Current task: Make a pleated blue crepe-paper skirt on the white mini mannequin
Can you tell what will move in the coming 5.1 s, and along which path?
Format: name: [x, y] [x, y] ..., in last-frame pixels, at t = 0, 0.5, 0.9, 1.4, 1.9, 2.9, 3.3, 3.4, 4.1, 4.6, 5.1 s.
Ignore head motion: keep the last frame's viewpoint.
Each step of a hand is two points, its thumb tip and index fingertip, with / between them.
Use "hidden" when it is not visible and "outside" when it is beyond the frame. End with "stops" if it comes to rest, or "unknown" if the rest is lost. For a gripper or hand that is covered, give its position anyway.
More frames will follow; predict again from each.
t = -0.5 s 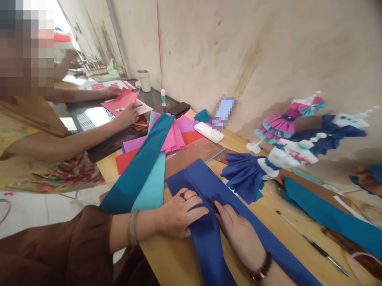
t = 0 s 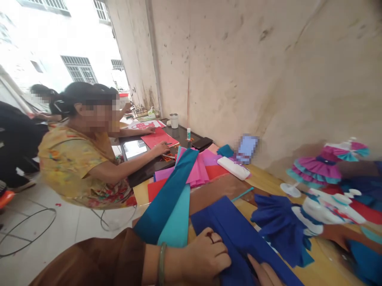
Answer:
blue crepe-paper strip with a wide end: [238, 274] [243, 285] outside outside outside outside outside outside outside stops
small metal thread snips: hidden hidden hidden [246, 255] [245, 255] [240, 248] [238, 245] [238, 245] [234, 240] [232, 236] [230, 235]
left hand: [222, 275]/[223, 264] [220, 270]/[220, 259] [220, 266]/[223, 262] [220, 264]/[222, 266] [224, 267]/[222, 268] [223, 269]/[222, 269] [223, 271]/[222, 269] [223, 270]/[222, 269] [222, 269]/[222, 270] [222, 272]/[221, 270] [222, 272]/[221, 270]

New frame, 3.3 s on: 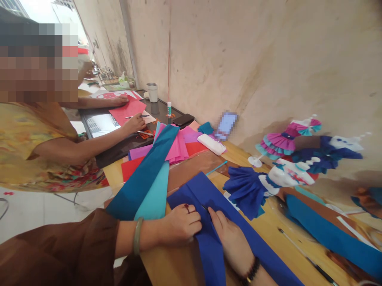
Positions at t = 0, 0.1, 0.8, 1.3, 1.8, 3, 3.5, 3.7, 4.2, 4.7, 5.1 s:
blue crepe-paper strip with a wide end: [211, 256] [211, 255] [211, 254] [211, 253] [212, 253] [212, 249] [213, 246] [213, 246] [213, 245] [212, 248] [202, 257]
small metal thread snips: [208, 210] [208, 209] [205, 206] [203, 204] [202, 203] [198, 200] [196, 196] [195, 194] [193, 192] [196, 185] [287, 245]
left hand: [194, 231]/[193, 230] [194, 230]/[194, 230] [193, 230]/[193, 230] [193, 231]/[193, 230] [193, 232]/[193, 231] [193, 232]/[193, 231] [192, 233]/[194, 230] [192, 234]/[194, 230] [193, 233]/[193, 230] [193, 234]/[193, 229] [190, 218]/[201, 221]
right hand: [224, 224]/[207, 210] [224, 224]/[207, 210] [220, 218]/[205, 205] [220, 216]/[205, 204] [220, 216]/[204, 202] [207, 204]/[199, 195] [199, 199]/[197, 192] [198, 198]/[196, 190] [195, 194]/[193, 188] [196, 189]/[195, 183] [283, 246]/[272, 236]

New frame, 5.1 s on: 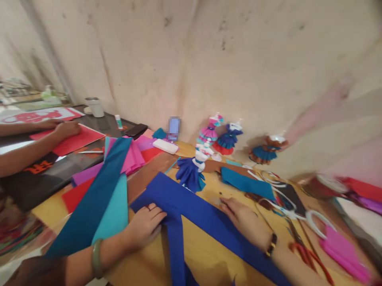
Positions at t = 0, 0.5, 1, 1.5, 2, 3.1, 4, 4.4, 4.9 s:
blue crepe-paper strip with a wide end: [177, 250] [174, 252] [175, 259] [175, 259] [190, 259] [267, 251] [249, 252] [254, 258] [265, 264]
straight blue crepe-paper strip: [212, 221] [211, 220] [207, 234] hidden hidden [112, 167] stops
small metal thread snips: [226, 204] [243, 204] stops
left hand: [157, 220]/[167, 217] [144, 217]/[168, 211] [187, 234]/[183, 228] unknown
right hand: [223, 206]/[218, 203] [232, 223]/[226, 219] [230, 235]/[209, 221] [193, 250]/[183, 224] [192, 249]/[178, 217] [273, 242]/[250, 209] [209, 203]/[206, 208] [212, 212]/[206, 216] [223, 207]/[220, 215]

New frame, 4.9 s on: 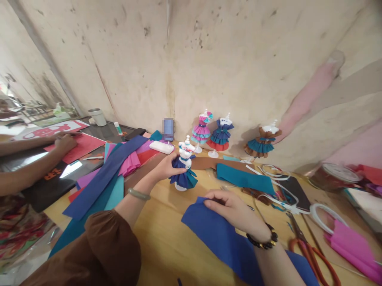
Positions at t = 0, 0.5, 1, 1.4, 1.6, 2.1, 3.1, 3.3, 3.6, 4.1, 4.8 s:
blue crepe-paper strip with a wide end: [242, 256] [256, 259] [256, 258] [251, 258] [251, 258] [249, 258] stops
white mini mannequin with blue pleated skirt: [184, 165] [191, 178] [196, 192] [197, 193] [197, 194] [197, 194] [197, 197] [197, 197] [197, 199] [197, 199] [192, 198]
left hand: [187, 171]/[186, 157] [197, 180]/[195, 161] [202, 196]/[201, 174] [200, 197]/[203, 175] [200, 198]/[204, 176] [199, 198]/[205, 177] [203, 198]/[201, 186] [202, 196]/[201, 186] [201, 199]/[200, 189] [202, 199]/[201, 189] [198, 197]/[197, 186]
right hand: [203, 202]/[203, 211] [211, 196]/[213, 208] [207, 198]/[209, 204] [205, 194]/[207, 204] [205, 195]/[207, 204] [204, 195]/[207, 204] [204, 197]/[211, 209] [204, 199]/[211, 210] [205, 200]/[211, 212] [204, 201]/[211, 212] [204, 202]/[202, 209]

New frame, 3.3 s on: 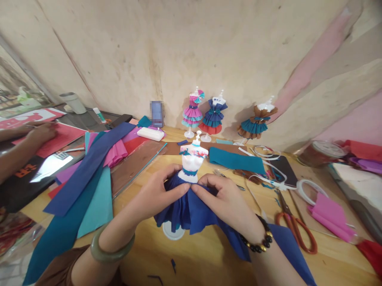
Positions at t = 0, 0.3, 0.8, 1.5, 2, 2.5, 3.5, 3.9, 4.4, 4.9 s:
blue crepe-paper strip with a wide end: [239, 242] [239, 243] [240, 244] [237, 244] [233, 240] [233, 244] [228, 243] [226, 247] stops
white mini mannequin with blue pleated skirt: [186, 185] [186, 186] [186, 187] [181, 186] [180, 188] [181, 192] [182, 190] [181, 191] [183, 193] [184, 194]
left hand: [191, 184]/[190, 173] [189, 187]/[189, 176] [190, 187]/[190, 176] [186, 185]/[186, 173] [185, 185]/[187, 178] [190, 196]/[190, 180] [183, 193]/[187, 175] [182, 193]/[186, 176] [182, 196]/[186, 185] [184, 198]/[187, 186]
right hand: [193, 186]/[200, 197] [194, 187]/[201, 199] [193, 188]/[200, 199] [193, 190]/[191, 197] [186, 200]/[193, 198] [188, 203]/[197, 203] [193, 199]/[187, 202] [193, 200]/[186, 201] [192, 198]/[190, 201] [193, 196]/[195, 202]

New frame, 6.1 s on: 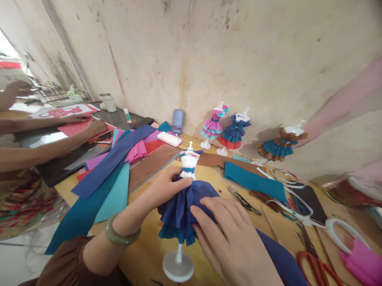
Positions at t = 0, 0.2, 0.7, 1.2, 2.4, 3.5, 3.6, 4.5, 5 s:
blue crepe-paper strip with a wide end: [209, 195] [207, 194] [204, 199] [217, 226] [214, 255] [213, 248] stops
white mini mannequin with blue pleated skirt: [186, 189] [185, 188] [182, 185] hidden [190, 211] [191, 207] stops
right hand: [205, 222]/[194, 210] [214, 224]/[196, 215] [204, 229]/[190, 225] [205, 219]/[200, 216] [199, 214]/[196, 195] [205, 214]/[202, 219] [204, 215]/[200, 218] [202, 211]/[198, 214] [201, 214]/[198, 217]

